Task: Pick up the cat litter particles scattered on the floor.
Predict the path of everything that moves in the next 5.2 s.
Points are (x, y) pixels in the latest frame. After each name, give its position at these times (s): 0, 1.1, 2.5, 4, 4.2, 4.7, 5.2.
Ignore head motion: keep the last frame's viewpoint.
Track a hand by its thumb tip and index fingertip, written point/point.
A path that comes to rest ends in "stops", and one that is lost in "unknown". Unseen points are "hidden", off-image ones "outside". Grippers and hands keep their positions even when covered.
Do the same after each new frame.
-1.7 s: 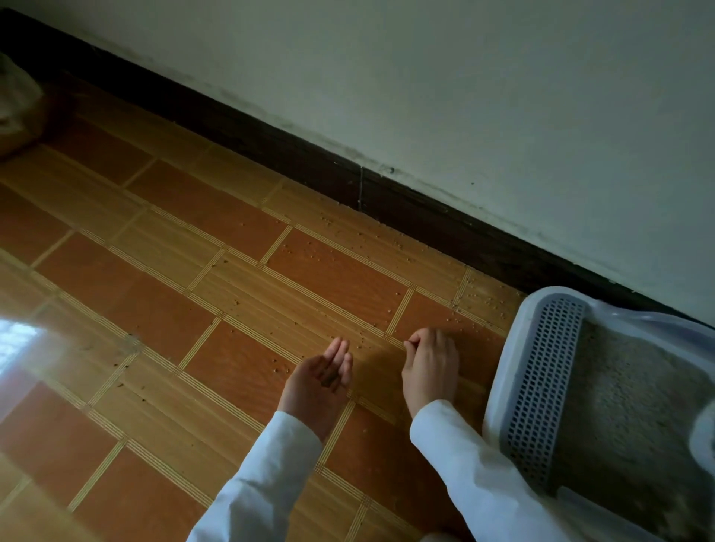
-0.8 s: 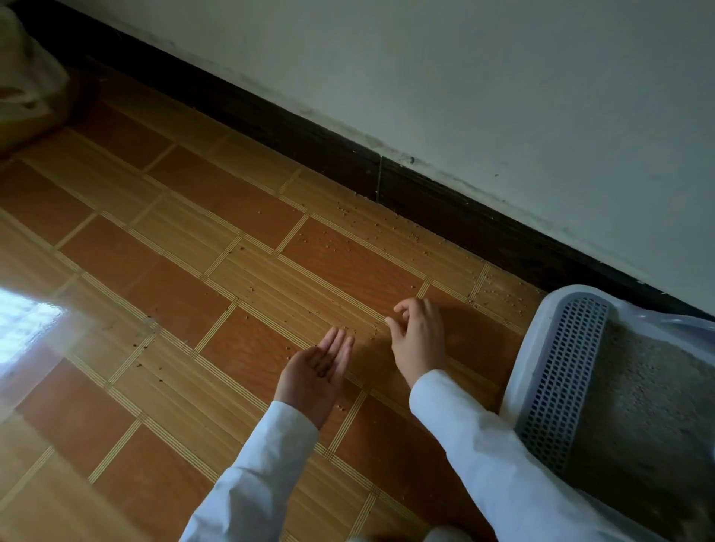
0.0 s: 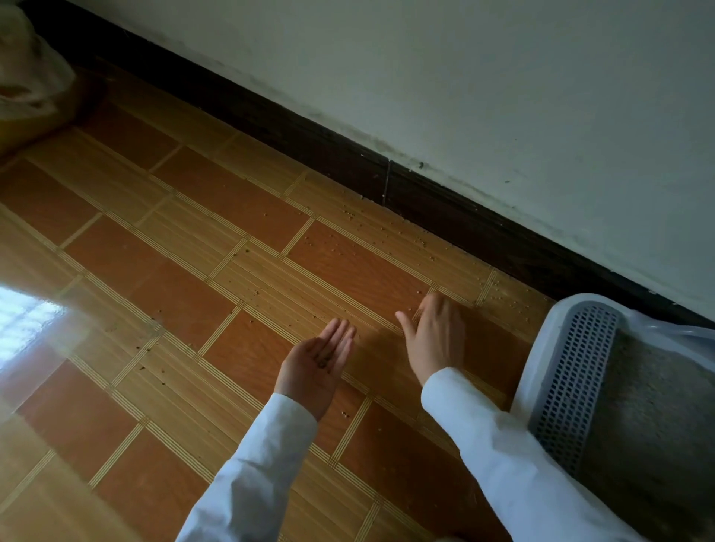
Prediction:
small handful of grey cat litter granules: (323, 360) (337, 355) (345, 379) (361, 434) (372, 432) (375, 430) (350, 412)
left hand: (324, 342)/(347, 328) (340, 338)/(362, 326) (352, 359)/(373, 346) (370, 415)/(396, 405) (378, 413)/(407, 405) (381, 412)/(405, 402) (354, 395)/(379, 380)
right hand: (402, 309)/(422, 306) (422, 282)/(435, 278) (399, 317)/(403, 316) (446, 432)/(458, 432) (444, 427)/(467, 424) (443, 418)/(446, 417) (418, 379)/(438, 373)

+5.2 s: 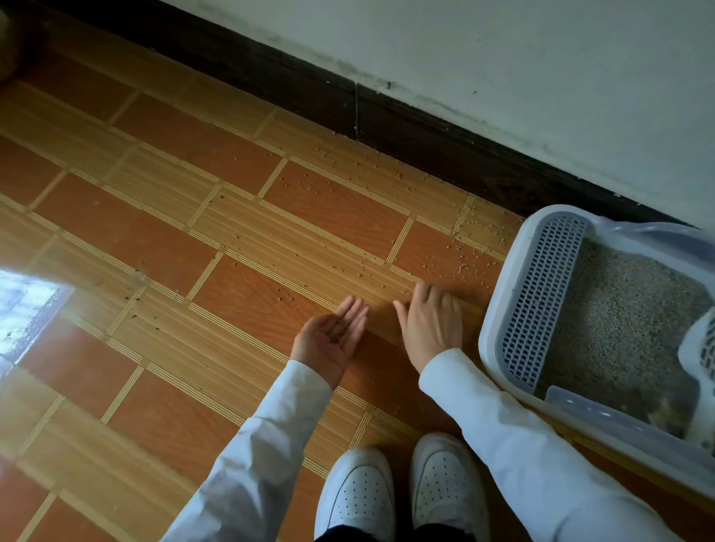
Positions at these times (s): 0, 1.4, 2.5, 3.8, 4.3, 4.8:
small handful of grey cat litter granules: (336, 334) (321, 318) (331, 320) (312, 313) (301, 312) (310, 254)
left hand: (340, 319)/(362, 305) (323, 303)/(341, 291) (333, 304)/(357, 290) (315, 299)/(334, 285) (299, 296)/(321, 282) (301, 242)/(319, 212)
right hand: (400, 302)/(419, 296) (335, 302)/(339, 297) (448, 300)/(453, 291) (359, 273)/(371, 275) (362, 268)/(360, 268) (376, 229)/(353, 213)

